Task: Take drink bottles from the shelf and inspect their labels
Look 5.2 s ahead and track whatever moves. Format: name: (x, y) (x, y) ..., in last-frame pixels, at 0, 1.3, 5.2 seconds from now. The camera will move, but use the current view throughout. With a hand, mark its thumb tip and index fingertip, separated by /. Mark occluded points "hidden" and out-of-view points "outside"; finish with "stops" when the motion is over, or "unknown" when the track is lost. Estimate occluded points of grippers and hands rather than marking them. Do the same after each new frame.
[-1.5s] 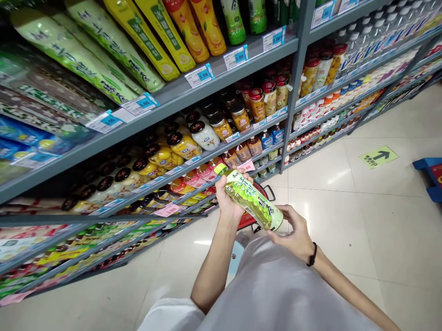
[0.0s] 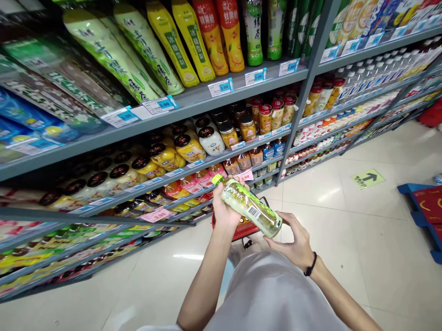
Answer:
green tea bottle with lime cap: (249, 205) (241, 210) (201, 242)
green tea bottle with lime cap: (110, 57) (110, 57) (102, 49)
right hand: (267, 236)/(275, 213) (267, 219)/(265, 213) (121, 88)/(138, 83)

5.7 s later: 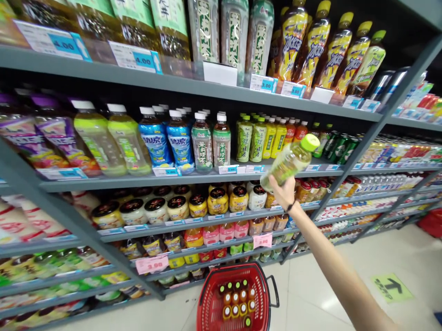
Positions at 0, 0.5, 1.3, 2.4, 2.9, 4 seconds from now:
green tea bottle with lime cap: (289, 163) (270, 271) (268, 267) (277, 282) (274, 274) (261, 264)
right hand: (268, 176)/(272, 173) (267, 280)/(266, 266) (288, 322)/(282, 283) outside/(273, 286) outside/(276, 290) (284, 330)/(277, 293)

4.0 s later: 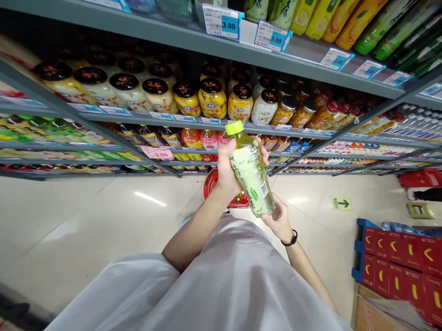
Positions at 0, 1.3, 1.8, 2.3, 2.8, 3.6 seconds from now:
green tea bottle with lime cap: (249, 171) (342, 217) (359, 224) (354, 221) (346, 220) (321, 218)
left hand: (230, 135)/(256, 144) (411, 256)/(401, 220) (375, 197)/(365, 193) (346, 186)/(346, 188) (364, 203)/(351, 194) (354, 237)/(350, 216)
right hand: (258, 218)/(259, 195) (311, 235)/(315, 213) (372, 263)/(336, 246) (358, 257)/(375, 240) (356, 252)/(338, 237) (320, 226)/(309, 217)

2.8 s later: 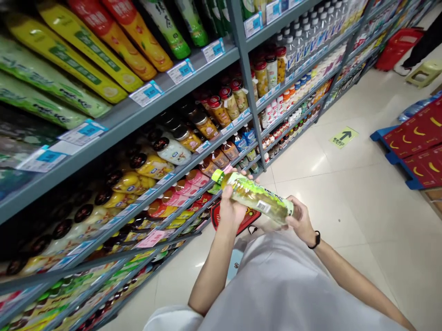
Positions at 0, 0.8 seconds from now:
green tea bottle with lime cap: (254, 198) (245, 209)
left hand: (231, 184)/(239, 174) (255, 215)/(246, 196)
right hand: (285, 217)/(281, 207) (264, 208)/(256, 205)

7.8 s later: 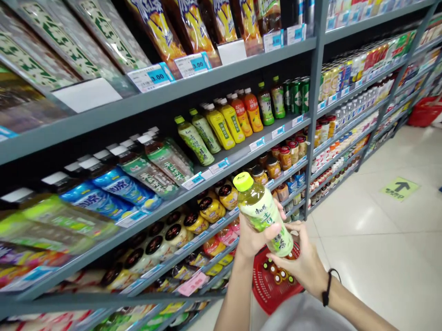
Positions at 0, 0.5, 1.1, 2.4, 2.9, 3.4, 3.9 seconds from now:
green tea bottle with lime cap: (264, 216) (260, 229) (215, 252) (222, 247) (240, 235) (286, 223) (332, 209)
left hand: (282, 226)/(278, 206) (274, 246)/(277, 226) (205, 255)/(202, 230) (212, 236)/(200, 228) (225, 218)/(225, 211) (277, 201)/(270, 190) (349, 191)/(326, 179)
right hand: (270, 253)/(283, 228) (269, 263)/(278, 237) (236, 283)/(233, 255) (253, 279)/(246, 245) (266, 269)/(268, 240) (326, 267)/(306, 248) (352, 252)/(347, 221)

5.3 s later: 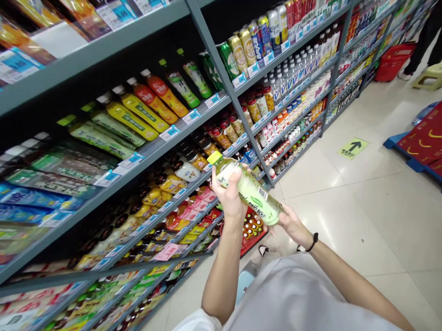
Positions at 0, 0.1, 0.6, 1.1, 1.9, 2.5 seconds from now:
green tea bottle with lime cap: (247, 189) (247, 189) (253, 190) (252, 195) (259, 202) (273, 210)
left hand: (239, 168)/(224, 158) (239, 167)/(217, 159) (252, 167)/(234, 161) (246, 172)/(238, 166) (266, 192)/(253, 181) (289, 210)/(273, 185)
right hand: (275, 217)/(262, 207) (270, 223)/(269, 196) (274, 219)/(274, 203) (281, 211)/(270, 219) (267, 227)/(272, 204) (282, 244)/(283, 223)

